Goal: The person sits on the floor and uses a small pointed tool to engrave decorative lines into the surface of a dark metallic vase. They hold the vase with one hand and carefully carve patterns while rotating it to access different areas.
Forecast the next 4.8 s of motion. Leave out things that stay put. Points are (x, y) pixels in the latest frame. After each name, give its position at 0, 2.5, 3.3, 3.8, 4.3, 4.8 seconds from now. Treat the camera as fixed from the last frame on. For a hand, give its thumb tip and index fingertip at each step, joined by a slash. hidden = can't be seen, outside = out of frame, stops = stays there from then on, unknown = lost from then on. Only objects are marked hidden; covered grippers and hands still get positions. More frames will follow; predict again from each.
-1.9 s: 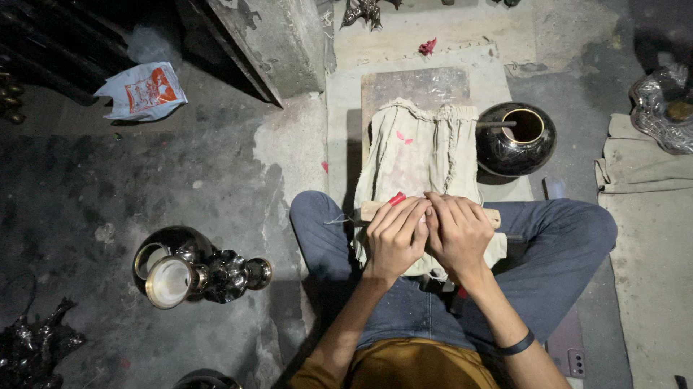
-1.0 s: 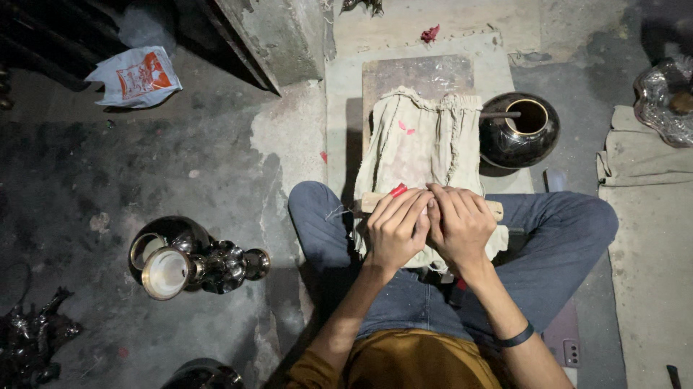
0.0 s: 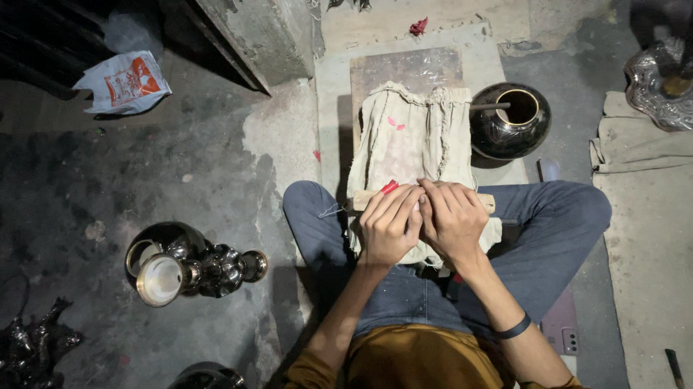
round black vase with gold rim: (166, 245) (166, 245) (166, 245) (165, 261) (167, 259) (200, 227)
tall ornate metal vase: (208, 273) (188, 338) (191, 320) stops
wooden stick: (423, 201) hidden hidden (587, 284) stops
left hand: (415, 202)/(417, 189) (188, 340)/(173, 337) (251, 259)/(224, 259) (217, 233)/(140, 217) (203, 242)/(149, 246) (227, 236)/(168, 224)

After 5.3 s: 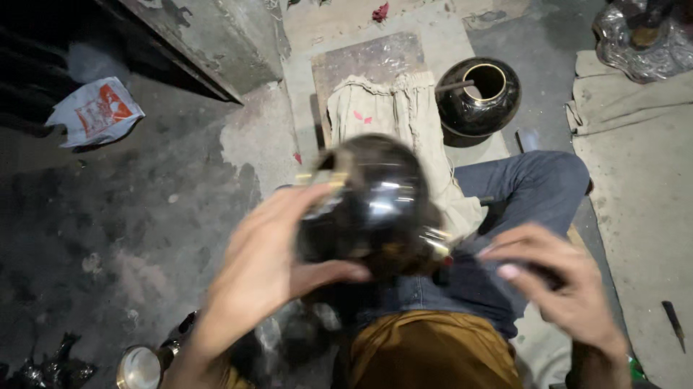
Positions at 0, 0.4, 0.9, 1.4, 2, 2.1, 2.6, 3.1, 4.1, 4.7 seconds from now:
round black vase with gold rim: (366, 205) (399, 177) (388, 151) (400, 154) (413, 214) (413, 205) (416, 193) (415, 191) (417, 183) (414, 184)
pointed engraving tool with dark handle: (525, 265) (576, 203) (538, 101) (513, 106) (520, 163) (523, 148) (522, 186) (512, 193) (507, 172) (496, 168)
left hand: (360, 272)/(326, 184) (392, 206)/(369, 143) (352, 146)/(352, 101) (321, 121)/(361, 110) (355, 206)/(371, 183) (357, 200)/(369, 173) (373, 209)/(386, 185) (371, 208)/(387, 186) (392, 195)/(403, 175) (386, 193)/(397, 175)
right hand: (497, 275)/(486, 261) (560, 207)/(551, 201) (514, 102)/(505, 105) (513, 100)/(507, 104) (523, 155)/(510, 163) (525, 140)/(514, 144) (512, 184)/(567, 157) (473, 196)/(496, 176) (462, 189)/(474, 174) (454, 184)/(464, 165)

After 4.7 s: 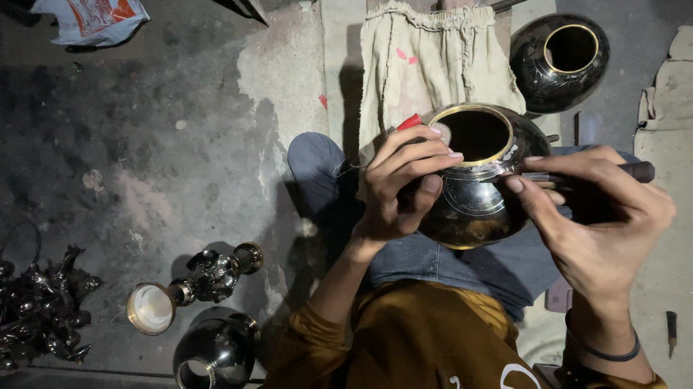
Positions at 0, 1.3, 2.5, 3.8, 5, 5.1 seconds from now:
round black vase with gold rim: (476, 175) (476, 174) (472, 172) (472, 171) (471, 158) (471, 154)
pointed engraving tool with dark handle: (579, 176) (575, 179) (575, 177) (570, 170) (573, 166) (575, 158)
left hand: (438, 176)/(454, 157) (436, 170)/(450, 153) (425, 154)/(442, 135) (425, 147)/(442, 129) (420, 114)/(436, 100) (419, 109)/(436, 97)
right hand: (518, 181)/(538, 162) (514, 185)/(524, 172) (510, 186)/(521, 174) (510, 178)/(523, 168) (512, 173)/(524, 164) (513, 168)/(523, 157)

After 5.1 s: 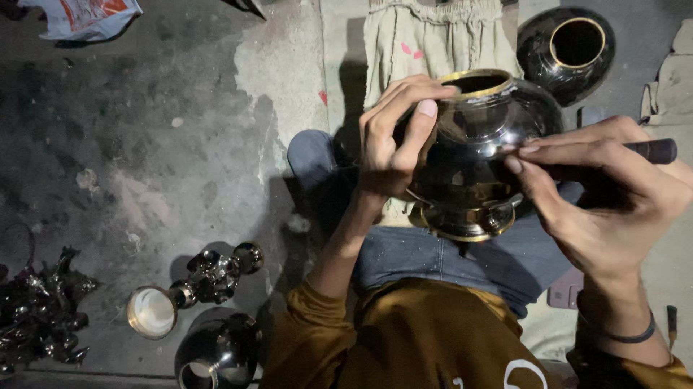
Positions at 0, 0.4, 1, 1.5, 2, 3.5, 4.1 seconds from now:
round black vase with gold rim: (481, 149) (480, 148) (479, 147) (478, 142) (478, 140) (475, 119) (473, 110)
pointed engraving tool with dark handle: (590, 152) (593, 134) (594, 129) (592, 126) (588, 131) (572, 117) (565, 119)
left hand: (427, 104)/(444, 91) (428, 100)/(446, 88) (426, 97)/(445, 84) (422, 81)/(442, 74) (421, 74)/(447, 68) (413, 45)/(435, 46) (410, 38)/(431, 41)
right hand: (524, 163)/(536, 151) (519, 144)/(535, 138) (519, 139)/(533, 131) (519, 138)/(533, 124) (521, 143)/(534, 132) (507, 123)/(522, 113) (503, 127)/(519, 119)

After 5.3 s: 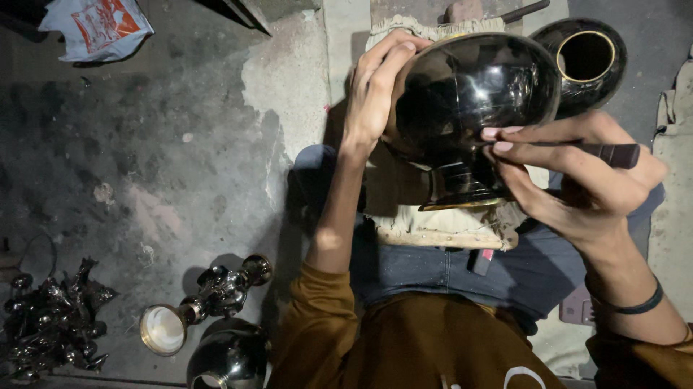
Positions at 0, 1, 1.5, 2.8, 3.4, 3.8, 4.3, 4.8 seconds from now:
round black vase with gold rim: (472, 111) (468, 145) (463, 150) (486, 191) (482, 193) (483, 192) stops
pointed engraving tool with dark handle: (563, 151) (643, 62) (598, 91) (592, 180) (585, 176) (584, 175) (589, 179) (593, 181)
left hand: (404, 48)/(425, 49) (400, 75)/(434, 71) (367, 84)/(405, 66) (445, 207)/(460, 168) (444, 202)/(459, 163) (442, 199)/(459, 163) stops
right hand: (495, 154)/(507, 146) (603, 70)/(623, 71) (580, 92)/(598, 99) (534, 192)/(551, 169) (527, 187)/(538, 170) (529, 187)/(539, 172) (526, 193)/(537, 180) (531, 196)/(543, 186)

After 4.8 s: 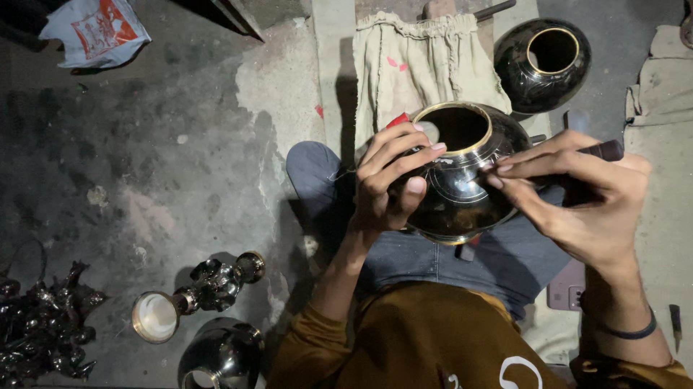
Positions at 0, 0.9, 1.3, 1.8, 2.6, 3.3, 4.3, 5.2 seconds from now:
round black vase with gold rim: (463, 173) (464, 168) (462, 169) (462, 158) (457, 150) (457, 144) (455, 127) (450, 113)
pointed engraving tool with dark handle: (554, 160) (552, 159) (553, 166) (549, 160) (552, 133) (555, 120) (545, 122) (533, 108)
left hand: (422, 177)/(438, 146) (418, 168)/(434, 140) (415, 168)/(432, 137) (406, 134)/(423, 107) (404, 124)/(423, 96) (399, 103)/(419, 83) (392, 75)/(417, 61) (383, 57)/(412, 49)
right hand: (502, 177)/(512, 166) (501, 178)/(509, 171) (504, 183)/(512, 175) (502, 164)/(514, 151) (499, 145)/(508, 132) (497, 135)/(508, 125) (484, 131)/(496, 122) (479, 115)/(489, 108)

